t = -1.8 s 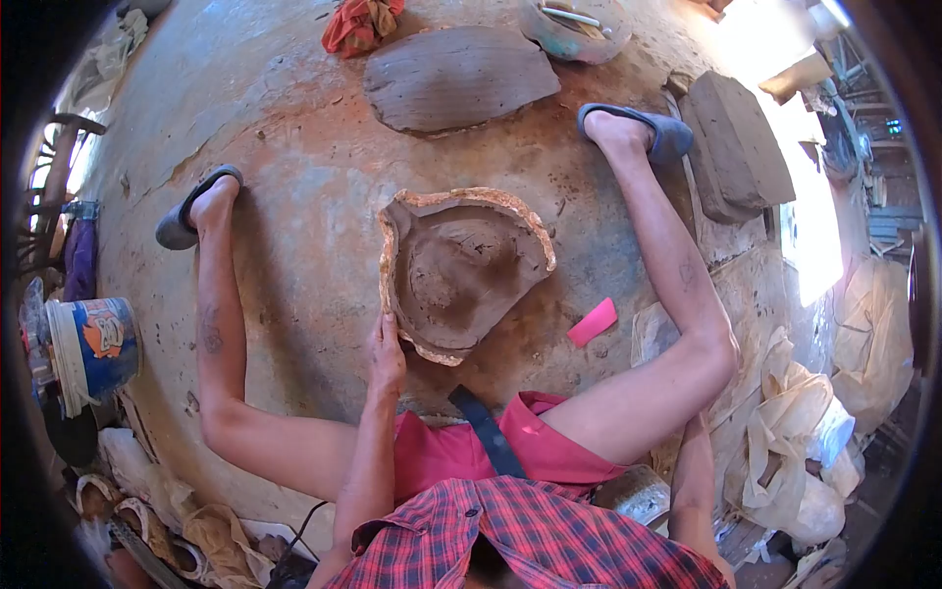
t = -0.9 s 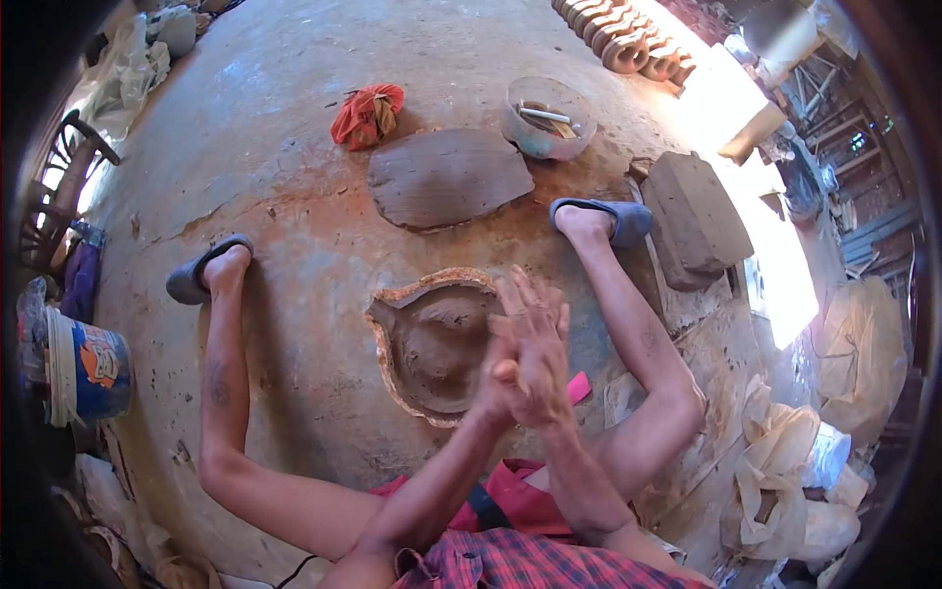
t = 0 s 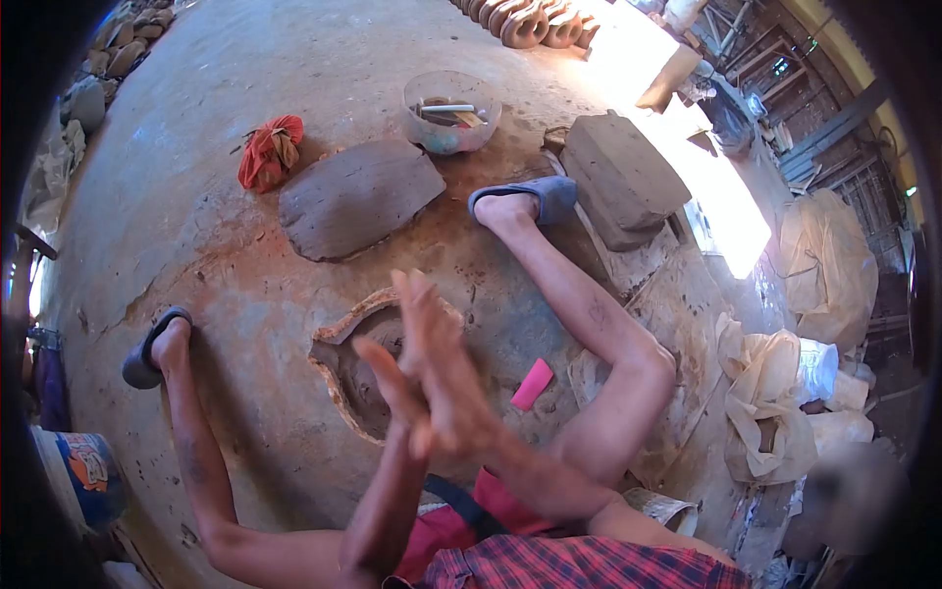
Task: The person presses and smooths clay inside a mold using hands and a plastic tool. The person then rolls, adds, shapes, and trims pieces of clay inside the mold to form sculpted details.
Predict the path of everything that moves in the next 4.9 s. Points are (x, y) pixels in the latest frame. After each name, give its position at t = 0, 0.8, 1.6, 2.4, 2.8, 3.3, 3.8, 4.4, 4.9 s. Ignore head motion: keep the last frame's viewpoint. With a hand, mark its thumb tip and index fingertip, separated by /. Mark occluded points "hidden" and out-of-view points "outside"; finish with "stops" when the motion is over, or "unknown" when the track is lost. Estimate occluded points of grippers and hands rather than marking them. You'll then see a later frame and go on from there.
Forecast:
thin clay coil: hidden (403, 363) (427, 321) (412, 312) (401, 312) (383, 313) (364, 325) hidden hidden
left hand: (349, 353)/(402, 281) (363, 339)/(386, 306) (410, 319)/(402, 304) (396, 318)/(386, 305) (385, 320)/(376, 309) (373, 323)/(366, 317) (338, 336)/(334, 331) (328, 392)/(326, 378) (329, 392)/(328, 379)
right hand: (429, 421)/(437, 294) (428, 374)/(435, 347) (438, 334)/(453, 307) (424, 317)/(441, 297) (410, 314)/(427, 290) (395, 314)/(410, 287) (376, 321)/(390, 292) (358, 336)/(385, 292) (348, 350)/(377, 295)

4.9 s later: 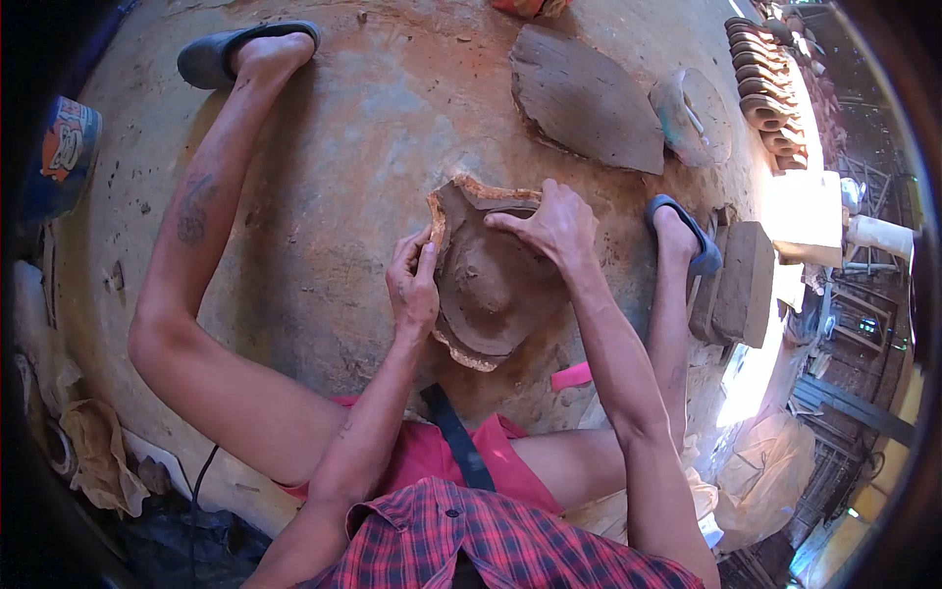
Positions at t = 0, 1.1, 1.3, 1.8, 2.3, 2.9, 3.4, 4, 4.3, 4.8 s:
clay-lined plaster mold: (500, 271) (500, 273) (503, 274) (501, 274) (503, 273) (504, 274) (504, 274) (507, 277) (499, 260) (497, 233)
red plastic scraper: (573, 377) (573, 377) (573, 377) (573, 377) (573, 377) (573, 377) (573, 377) (573, 377) (588, 381) (603, 355)
left hand: (426, 244)/(430, 229) (430, 237)/(431, 227) (434, 240)/(434, 231) (437, 239)/(437, 231) (437, 237)/(435, 228) (438, 236)/(437, 229) (436, 236)/(435, 228) (438, 232)/(435, 226) (461, 184)/(453, 181) (484, 139)/(473, 122)
right hand: (486, 224)/(549, 200) (505, 220)/(556, 200) (518, 222)/(566, 218) (539, 227)/(580, 232) (556, 236)/(588, 250) (574, 257)/(589, 276) (576, 276)/(586, 286) (570, 286)/(580, 293) (591, 343)/(605, 345) (592, 356)/(600, 349)

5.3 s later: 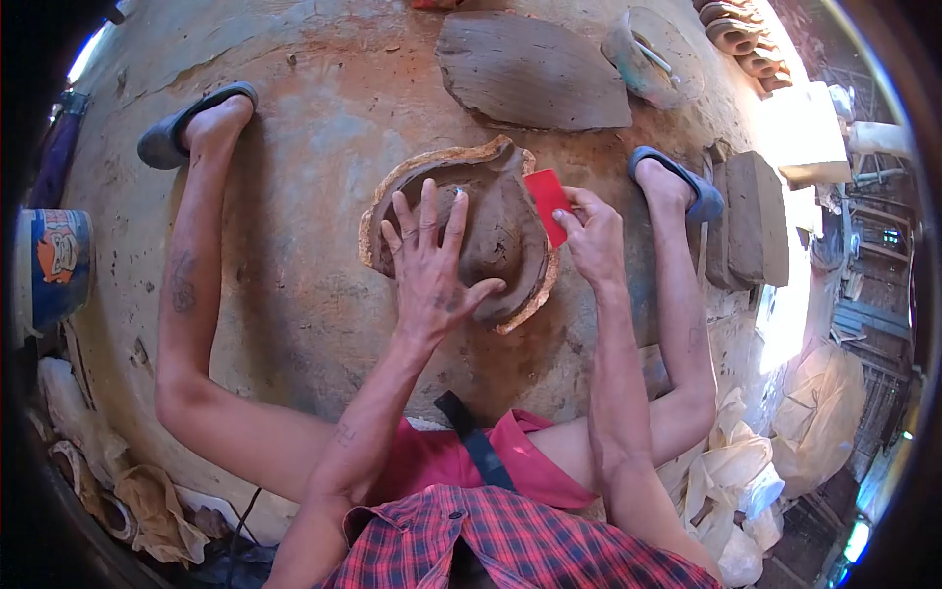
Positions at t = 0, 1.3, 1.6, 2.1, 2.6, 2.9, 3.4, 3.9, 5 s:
red plastic scraper: (549, 205) (520, 302) (561, 238) (482, 193) (456, 233) (592, 218) hidden hidden hidden
lump of clay trimmings: hidden (490, 270) (438, 254) (433, 232) (429, 213) (361, 147) (573, 291) hidden hidden
left hand: (496, 284)/(461, 194) (487, 277)/(513, 211) (455, 257)/(454, 228) (425, 243)/(408, 201) (423, 237)/(431, 169) (402, 185)/(385, 130) (481, 325)/(492, 308) (574, 354)/(573, 279) (525, 291)/(553, 197)
right hand: (560, 208)/(560, 183) (519, 284)/(508, 263) (555, 245)/(553, 229) (496, 200)/(489, 179) (463, 223)/(454, 208) (588, 227)/(593, 212) (559, 317)/(577, 274) (625, 333)/(610, 241) (612, 316)/(616, 197)

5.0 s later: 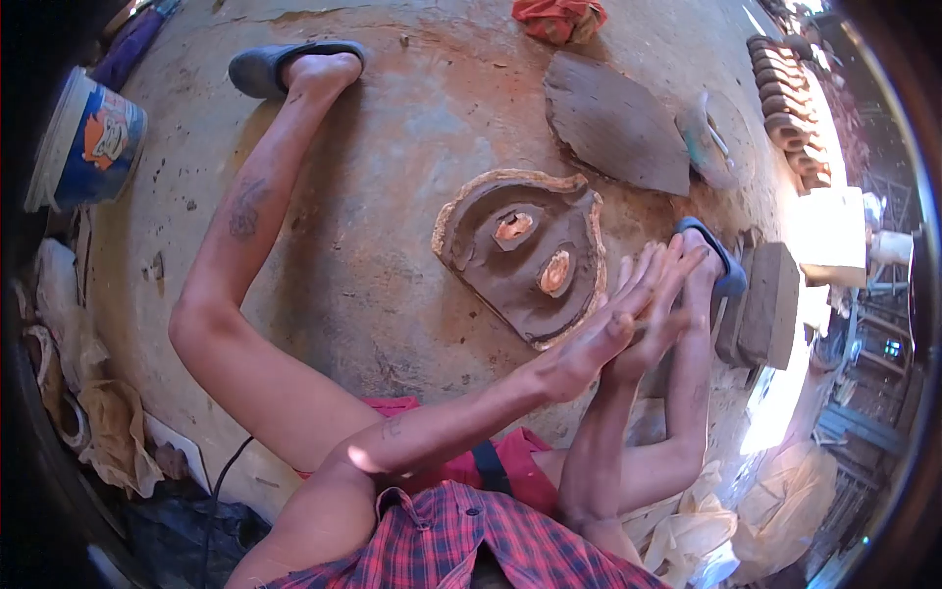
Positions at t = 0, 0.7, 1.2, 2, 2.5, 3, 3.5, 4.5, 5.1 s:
lump of clay trimmings: hidden (566, 294) (554, 270) (484, 241) (485, 241) (488, 230) (493, 222) hidden hidden
left hand: (619, 300)/(637, 237) (516, 230)/(603, 217) (519, 234)/(591, 213) (505, 311)/(463, 248) (525, 298)/(472, 247) (520, 282)/(469, 231) (518, 269)/(475, 215) (522, 261)/(497, 197) (473, 184)/(483, 176)
right hand: (675, 335)/(684, 250) (615, 304)/(644, 226) (582, 286)/(621, 217) (515, 220)/(488, 215) (502, 233)/(477, 230) (506, 225)/(483, 213) (515, 214)/(492, 204) (541, 209)/(510, 195) (551, 213)/(505, 197)

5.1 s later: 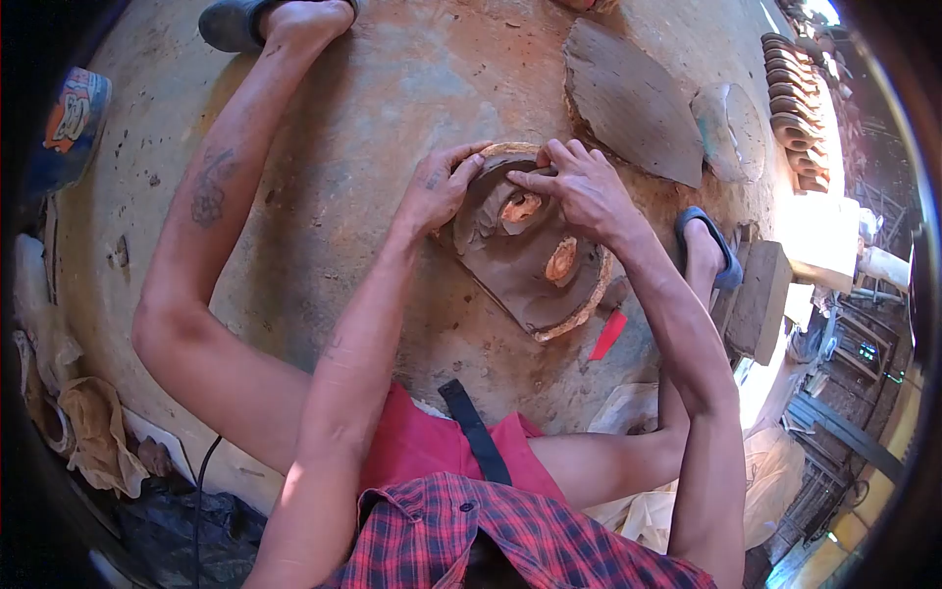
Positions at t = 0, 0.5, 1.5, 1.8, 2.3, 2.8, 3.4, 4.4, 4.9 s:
left hand: (478, 156)/(488, 147) (478, 157)/(489, 148) (451, 197)/(454, 180) (443, 216)/(446, 196) (441, 224)/(443, 204) stops
right hand: (564, 196)/(514, 175) (568, 200)/(528, 177) (550, 232)/(542, 200) (544, 240)/(540, 222) (531, 258)/(538, 247) (523, 274)/(535, 256) (505, 294)/(524, 274) (484, 272)/(563, 217) (477, 245)/(524, 198)

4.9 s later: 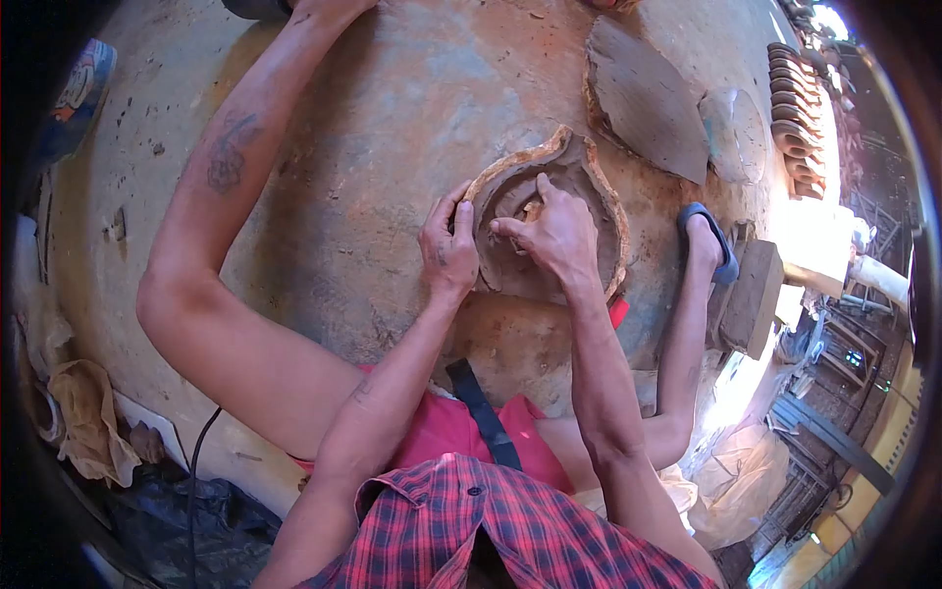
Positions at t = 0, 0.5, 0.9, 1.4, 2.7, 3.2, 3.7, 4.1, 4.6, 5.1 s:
small clay piece: hidden hidden hidden hidden hidden hidden hidden (644, 286) (635, 288) (648, 355)
right hand: (497, 224)/(543, 182) (496, 254)/(510, 197) (536, 284)/(510, 241) (582, 213)/(580, 204) (514, 283)/(546, 258) (531, 268)/(580, 231) (514, 263)/(580, 255) (531, 249)/(586, 250) (635, 285)/(645, 285) (700, 379)/(683, 345)

